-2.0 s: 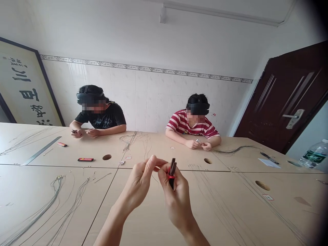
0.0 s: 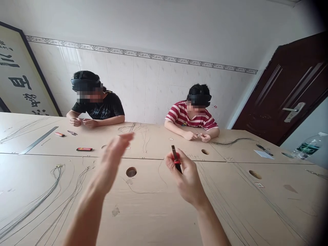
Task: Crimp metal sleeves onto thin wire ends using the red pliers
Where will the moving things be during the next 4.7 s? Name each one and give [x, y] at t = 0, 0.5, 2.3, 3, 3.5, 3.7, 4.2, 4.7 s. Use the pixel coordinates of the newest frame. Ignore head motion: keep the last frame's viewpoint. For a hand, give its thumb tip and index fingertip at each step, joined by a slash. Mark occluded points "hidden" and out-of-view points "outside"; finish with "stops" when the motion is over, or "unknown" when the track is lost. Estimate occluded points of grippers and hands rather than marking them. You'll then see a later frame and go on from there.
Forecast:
red and black pliers: [176, 161] [176, 157] [170, 162] [173, 167] [171, 166] stops
thin metal wire: [159, 171] [157, 160] [145, 218] [156, 161] [156, 161] [156, 161] [154, 161] [153, 160]
left hand: [129, 143]/[140, 141] [128, 179]/[122, 243] [103, 146]/[137, 134] [153, 149]/[158, 165] [154, 158]/[153, 168] [154, 158]/[154, 168] [152, 159]/[150, 168] [148, 158]/[147, 166]
right hand: [168, 157]/[170, 165] [166, 154]/[166, 162] [162, 158]/[161, 166] [162, 160]/[163, 167] [162, 159]/[163, 167] [162, 160]/[162, 165] [159, 160]/[158, 165] [158, 163]/[160, 165]

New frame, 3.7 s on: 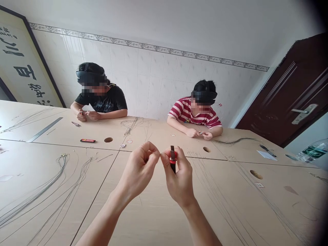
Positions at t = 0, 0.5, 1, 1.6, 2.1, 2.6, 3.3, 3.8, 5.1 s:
red and black pliers: [173, 161] [171, 158] [172, 160] [170, 160] [171, 159] [171, 160] [172, 159] [173, 158] [166, 159]
thin metal wire: [158, 155] [156, 154] [155, 154] [155, 154] [157, 154] [158, 154] [159, 154] [150, 147] [160, 152]
left hand: [156, 152]/[155, 161] [154, 153]/[151, 161] [150, 152]/[149, 160] [152, 153]/[150, 160] [154, 154]/[152, 162] [154, 154]/[152, 161] [157, 155]/[154, 162] [148, 148]/[145, 153] [158, 152]/[157, 160]
right hand: [164, 154]/[164, 159] [161, 154]/[159, 158] [160, 157]/[162, 158] [161, 156]/[162, 160] [162, 155]/[162, 160] [162, 156]/[163, 163] [165, 155]/[166, 163] [175, 147]/[165, 150] [167, 167]/[167, 165]

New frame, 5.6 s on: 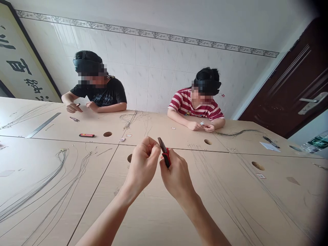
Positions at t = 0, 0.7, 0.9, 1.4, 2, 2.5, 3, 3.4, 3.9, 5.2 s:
red and black pliers: [165, 154] [167, 154] [166, 156] [165, 157] [168, 156] [161, 159] [161, 159] [162, 159] [158, 162] [160, 163]
thin metal wire: [159, 146] [162, 152] [161, 154] [158, 156] [153, 149] [152, 150] [150, 150] [150, 150] [149, 154] [151, 159]
left hand: [158, 146]/[155, 154] [165, 151]/[156, 167] [164, 152]/[150, 168] [158, 157]/[143, 174] [148, 153]/[146, 169] [122, 134]/[120, 158] [126, 140]/[116, 168] [131, 142]/[120, 171] [136, 146]/[145, 159] [148, 161]/[136, 178]
right hand: [164, 159]/[164, 162] [163, 157]/[163, 163] [165, 161]/[165, 165] [162, 162]/[163, 166] [164, 161]/[164, 166] [158, 167]/[158, 170] [158, 169]/[160, 172] stops

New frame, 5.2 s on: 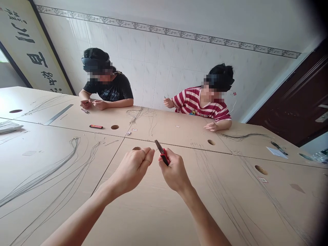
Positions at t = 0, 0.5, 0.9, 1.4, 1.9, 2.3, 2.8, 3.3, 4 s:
red and black pliers: [163, 154] [163, 155] [164, 153] [173, 150] [178, 151] [173, 153] stops
thin metal wire: [155, 150] [154, 150] [157, 150] [158, 149] [164, 152] [161, 155] stops
left hand: [153, 150]/[142, 164] [152, 152]/[140, 166] [155, 150]/[153, 164] [155, 148]/[151, 156] [162, 150]/[160, 158] [161, 154]/[161, 157] [158, 155]/[159, 162] [160, 155]/[160, 159] [158, 154]/[159, 156]
right hand: [160, 160]/[164, 164] [160, 161]/[162, 164] [159, 158]/[162, 163] [163, 154]/[163, 152] [168, 151]/[170, 159] [163, 153]/[165, 160] [163, 155]/[164, 160] stops

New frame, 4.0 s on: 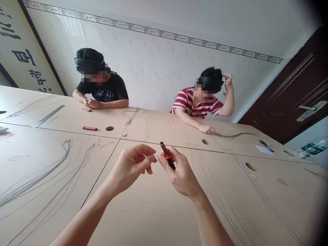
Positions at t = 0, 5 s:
red and black pliers: [168, 156] [152, 147]
left hand: [155, 155]/[156, 157] [143, 217]/[146, 219]
right hand: [159, 156]/[161, 161] [146, 142]/[147, 146]

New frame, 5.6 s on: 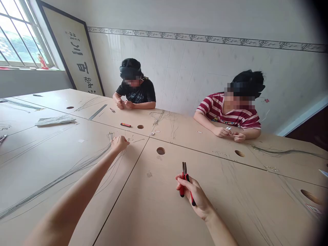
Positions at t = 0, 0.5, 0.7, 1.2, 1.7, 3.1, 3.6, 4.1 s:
red and black pliers: [185, 183] [186, 185] [186, 185] [186, 183] [178, 169] [248, 151] [233, 155] [228, 157]
thin metal wire: hidden hidden hidden [101, 169] [104, 171] hidden [191, 192] [189, 185]
right hand: [178, 177]/[178, 180] [180, 180]/[179, 184] [180, 180]/[180, 184] [180, 178]/[179, 182] [174, 165]/[167, 160] [251, 141]/[246, 144] [238, 146]/[230, 154] [236, 150]/[225, 160]

